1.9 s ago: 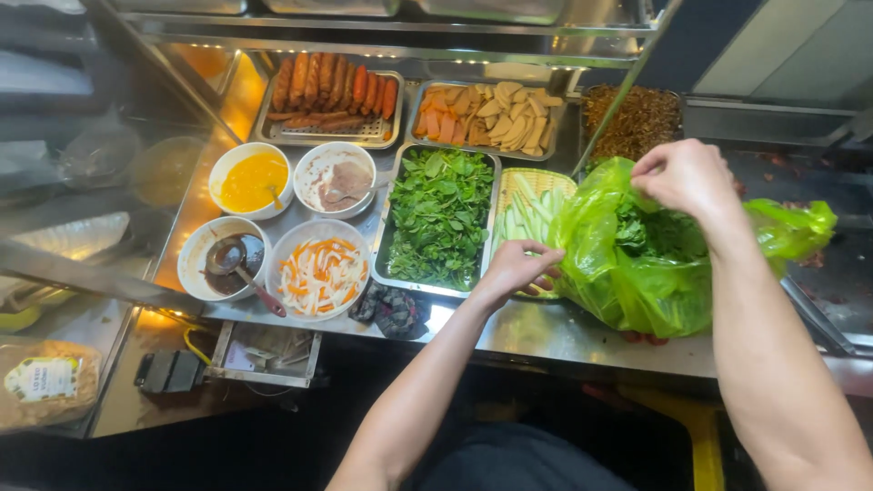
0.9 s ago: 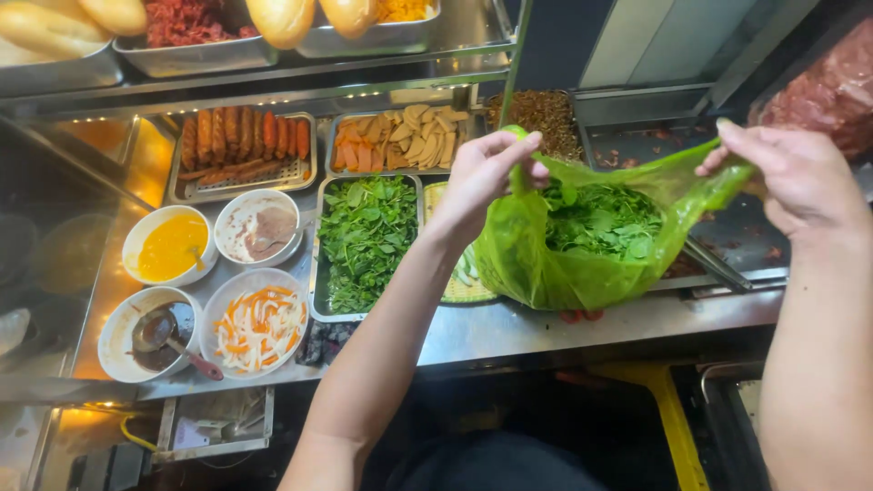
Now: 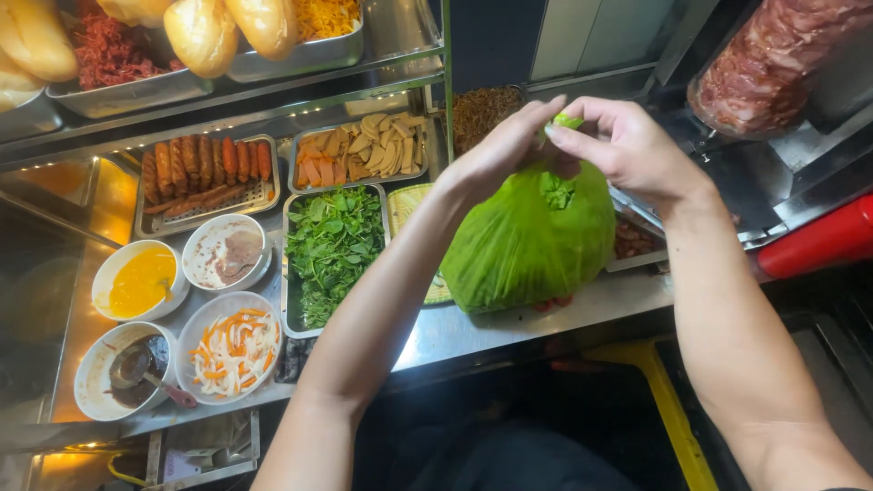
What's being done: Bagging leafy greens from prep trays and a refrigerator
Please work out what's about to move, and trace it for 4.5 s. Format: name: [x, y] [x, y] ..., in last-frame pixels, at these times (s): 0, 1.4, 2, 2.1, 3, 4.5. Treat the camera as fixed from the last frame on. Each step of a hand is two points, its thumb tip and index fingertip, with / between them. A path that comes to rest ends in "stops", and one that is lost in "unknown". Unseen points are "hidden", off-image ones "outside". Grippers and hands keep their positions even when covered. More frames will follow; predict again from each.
green plastic bag of leafy greens: [532, 235] [524, 244] [533, 252] [537, 250] [523, 247] [523, 260]
left hand: [566, 98]/[570, 142] [509, 145]/[505, 160] [480, 166]/[485, 174] [487, 158]/[492, 169] [553, 155]/[554, 154] [533, 234]/[541, 218]
right hand: [552, 131]/[553, 143] [565, 271]/[576, 289] [593, 361]/[593, 372] [608, 347]/[605, 359] [540, 207]/[536, 215] [548, 233]/[537, 222]

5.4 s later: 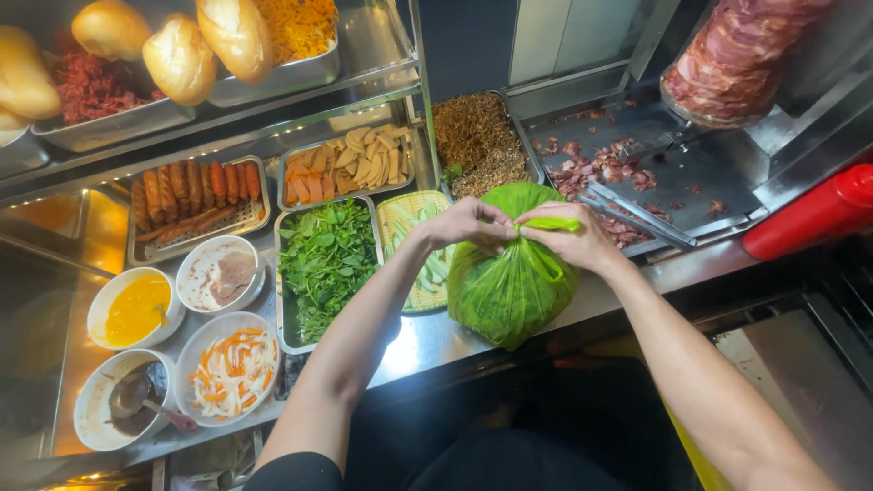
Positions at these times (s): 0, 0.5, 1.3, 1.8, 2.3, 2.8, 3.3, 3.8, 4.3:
green plastic bag of leafy greens: [510, 270] [515, 267] [356, 345] outside hidden hidden hidden hidden hidden
left hand: [513, 236]/[512, 233] [502, 245]/[494, 239] outside/[243, 476] outside unknown
right hand: [524, 233]/[519, 223] [544, 246]/[533, 221] [363, 312]/[349, 294] outside unknown

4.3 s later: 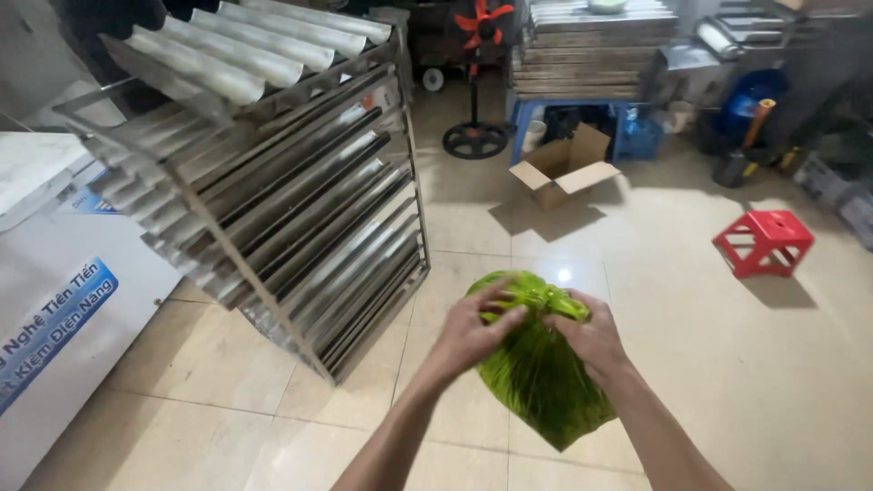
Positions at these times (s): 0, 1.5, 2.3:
green plastic bag of leafy greens: [540, 357] [437, 17] outside
left hand: [527, 313]/[517, 286] [443, 9]/[431, 5] outside
right hand: [533, 323]/[542, 298] [429, 3]/[436, 2] outside

